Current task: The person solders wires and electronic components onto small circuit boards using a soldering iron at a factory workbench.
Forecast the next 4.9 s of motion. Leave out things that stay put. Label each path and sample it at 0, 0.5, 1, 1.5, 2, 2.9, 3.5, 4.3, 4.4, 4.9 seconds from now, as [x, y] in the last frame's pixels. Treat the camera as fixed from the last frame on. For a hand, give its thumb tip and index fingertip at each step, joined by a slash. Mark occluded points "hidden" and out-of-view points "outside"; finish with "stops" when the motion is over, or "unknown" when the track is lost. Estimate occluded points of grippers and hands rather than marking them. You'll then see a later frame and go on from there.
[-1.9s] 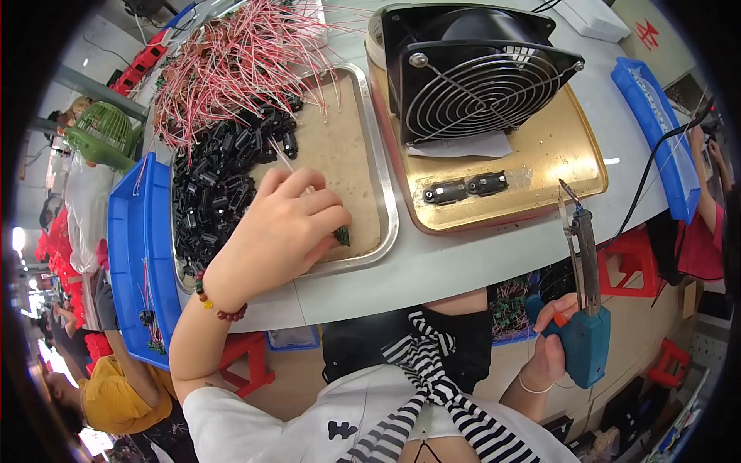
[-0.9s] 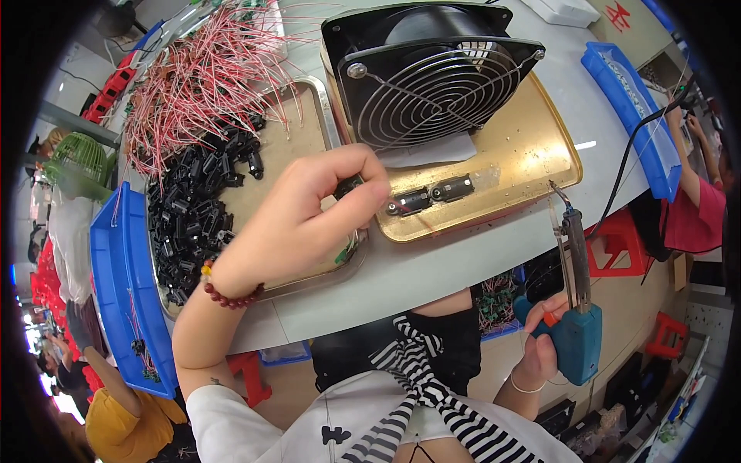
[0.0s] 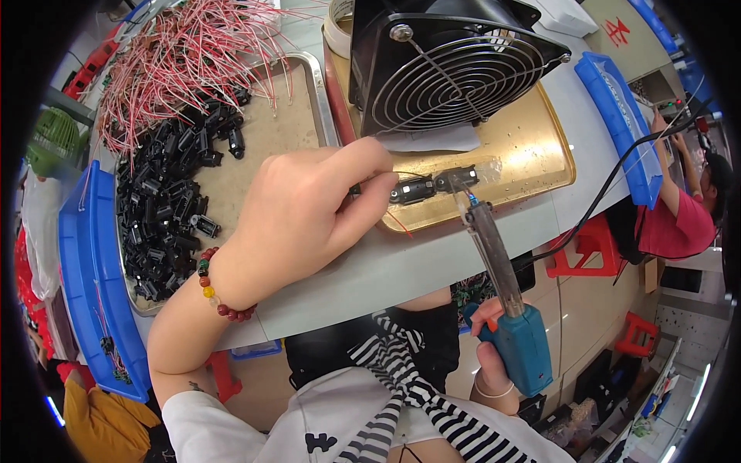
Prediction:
teal soldering gun: [515, 315] [505, 314] [501, 310] [505, 309] [519, 312] [527, 308] [526, 311] [515, 311] [513, 311] [515, 301]
left hand: [382, 182]/[380, 176] [379, 182]/[380, 174] [378, 186]/[379, 178] [373, 188]/[378, 180] [374, 189]/[379, 181] [379, 216]/[381, 200] [355, 200]/[360, 185] [351, 194]/[354, 192] stops
right hand: [480, 339]/[494, 310] [469, 342]/[481, 321] [466, 340]/[472, 324] [471, 340]/[476, 316] [480, 349]/[491, 304] [487, 346]/[497, 297] [491, 343]/[500, 303] [477, 337]/[491, 314] [478, 336]/[491, 313] [487, 341]/[491, 306]

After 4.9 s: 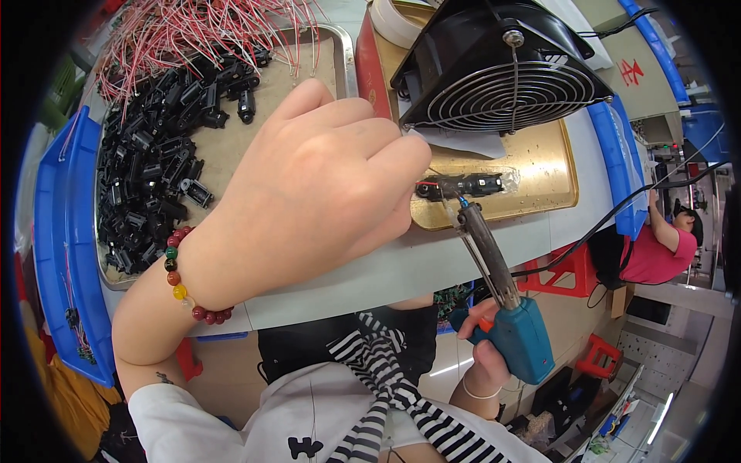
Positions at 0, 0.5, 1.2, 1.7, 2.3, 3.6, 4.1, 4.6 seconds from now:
teal soldering gun: [511, 309] [514, 311] [526, 318] [533, 317] [539, 314] [547, 298] [545, 327] [549, 315]
green circuit board with wires: hidden hidden hidden hidden [366, 138] [88, 324] hidden hidden
handful of black battery holders: hidden hidden hidden hidden hidden [214, 181] [211, 187] [243, 192]
left hand: [376, 183]/[383, 178] [381, 183]/[384, 181] [380, 186]/[384, 181] [377, 184]/[385, 176] [393, 157]/[358, 127] [83, 347]/[72, 347] [198, 201]/[212, 179] [229, 63]/[238, 50]
right hand: [481, 345]/[485, 312] [481, 352]/[485, 316] [491, 355]/[500, 309] [499, 356]/[513, 304] [508, 342]/[516, 306] [515, 327]/[527, 287] [509, 356]/[530, 318] [509, 345]/[532, 308]

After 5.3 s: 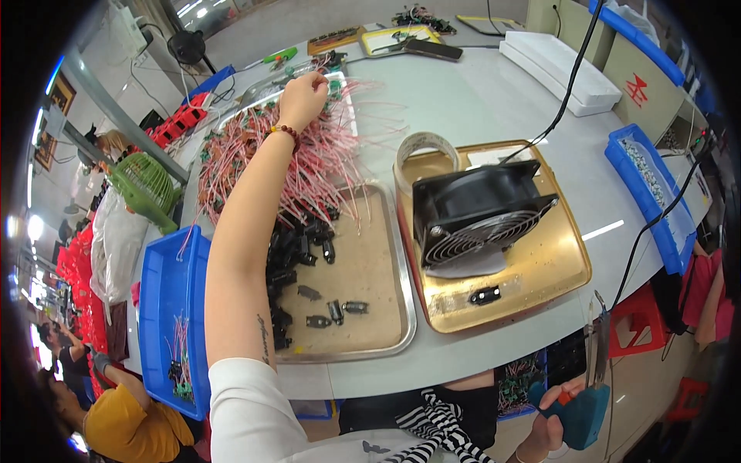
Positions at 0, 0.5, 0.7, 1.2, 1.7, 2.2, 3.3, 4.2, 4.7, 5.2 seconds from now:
teal soldering gun: [591, 391] [592, 383] [589, 383] [594, 381] [594, 380] [594, 387] [605, 398] [603, 389] [598, 399] [595, 398]
left hand: [323, 84]/[325, 82] [327, 96]/[330, 93] [329, 97]/[332, 94] [298, 71]/[296, 70] [197, 170]/[198, 180] [206, 174]/[213, 190] [378, 92]/[359, 80] [391, 143]/[378, 110] [326, 117]/[326, 112] [277, 129]/[267, 136]
right hand: [553, 418]/[575, 387] [555, 405]/[587, 377] [593, 398]/[581, 380] [560, 399]/[589, 374] [557, 407]/[590, 375] [555, 412]/[586, 380] [565, 422]/[595, 395] [565, 413]/[597, 382] [557, 426]/[596, 392] [556, 426]/[591, 391]

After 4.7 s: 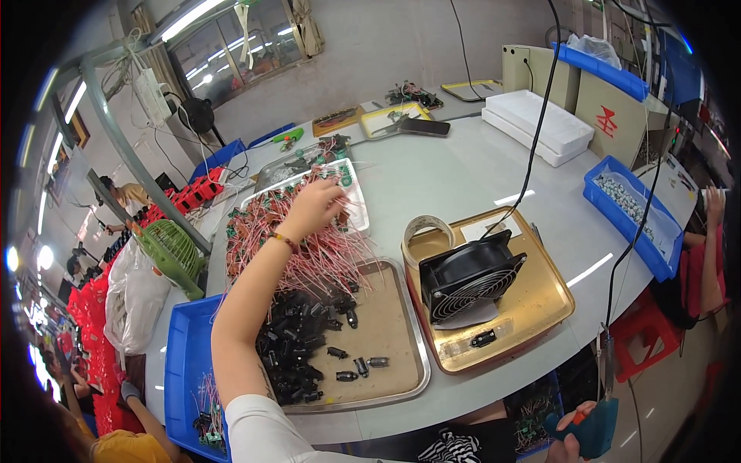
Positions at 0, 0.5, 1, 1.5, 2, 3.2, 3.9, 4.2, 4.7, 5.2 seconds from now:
teal soldering gun: [602, 405] [600, 406] [604, 406] [605, 404] [605, 402] [579, 413] [586, 401] [590, 396] stops
left hand: [341, 202]/[340, 198] [297, 211]/[288, 217] [285, 201]/[276, 206] [280, 202]/[271, 207] [286, 194]/[275, 189] [315, 151]/[310, 162] [334, 172]/[334, 170] [337, 169]/[339, 169] [335, 180]/[336, 178] [317, 148]/[313, 146]
right hand: [568, 437]/[599, 401] [567, 438]/[595, 401] [571, 438]/[599, 402] [571, 438]/[594, 404] [570, 434]/[595, 402] [556, 433]/[570, 418] [560, 419]/[573, 400] [561, 422]/[582, 393] [561, 416]/[582, 389] [565, 415]/[583, 391]

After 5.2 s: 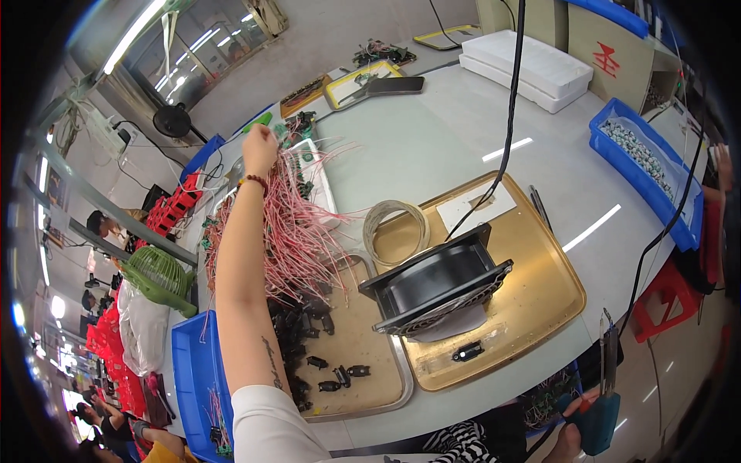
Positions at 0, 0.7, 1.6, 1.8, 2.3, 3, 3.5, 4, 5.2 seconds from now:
teal soldering gun: [603, 398] [601, 412] [595, 422] [595, 421] [592, 418] [594, 415] [594, 417] [592, 420] [597, 414]
green circuit board with wires and round speaker: hidden [134, 122] [369, 372] [361, 374] [360, 379] [342, 360] [329, 369] [371, 371] [339, 369]
green circuit board with wires and round speaker: hidden [142, 121] [371, 388] [362, 390] [336, 372] stops
left hand: [275, 135]/[271, 135] [143, 131]/[133, 118] [368, 342]/[379, 327] [363, 343]/[379, 320] [381, 349]/[387, 323] [354, 330]/[359, 313] [341, 324]/[338, 309] [358, 343]/[343, 320] [349, 375]/[337, 359]
right hand: [569, 424]/[593, 392] [565, 440]/[588, 407] [559, 449]/[584, 417] [558, 451]/[582, 413] [554, 449]/[579, 412] [556, 444]/[579, 412] [557, 446]/[582, 411] [555, 446]/[580, 414] [559, 442]/[585, 409]

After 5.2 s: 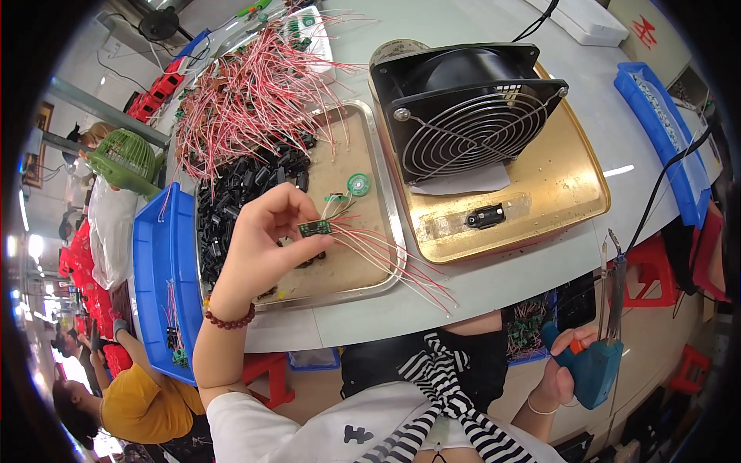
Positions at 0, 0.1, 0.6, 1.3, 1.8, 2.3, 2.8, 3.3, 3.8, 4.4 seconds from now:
teal soldering gun: [604, 346] [605, 347] [604, 346] [603, 348] [601, 349] [599, 347] [593, 348] [577, 331] [561, 335] [561, 332]
green circuit board with wires and round speaker: [315, 229] [302, 221] [267, 188] [395, 252] [429, 230] [417, 237] [408, 233] [426, 223] hidden hidden
left hand: [326, 242]/[313, 218] [312, 238]/[303, 212] [263, 202]/[275, 178] [410, 274]/[407, 264] [445, 249]/[448, 243] [437, 260]/[442, 250] [428, 232]/[436, 221] [446, 217]/[444, 211] [461, 211]/[463, 206] [463, 213]/[464, 208]
right hand: [562, 371]/[589, 338] [561, 372]/[589, 338] [561, 371]/[587, 339] [561, 375]/[585, 339] [558, 377]/[584, 340] [551, 376]/[578, 339] [547, 379]/[572, 340] [537, 363]/[554, 325] [524, 362]/[540, 331] [524, 361]/[538, 336]

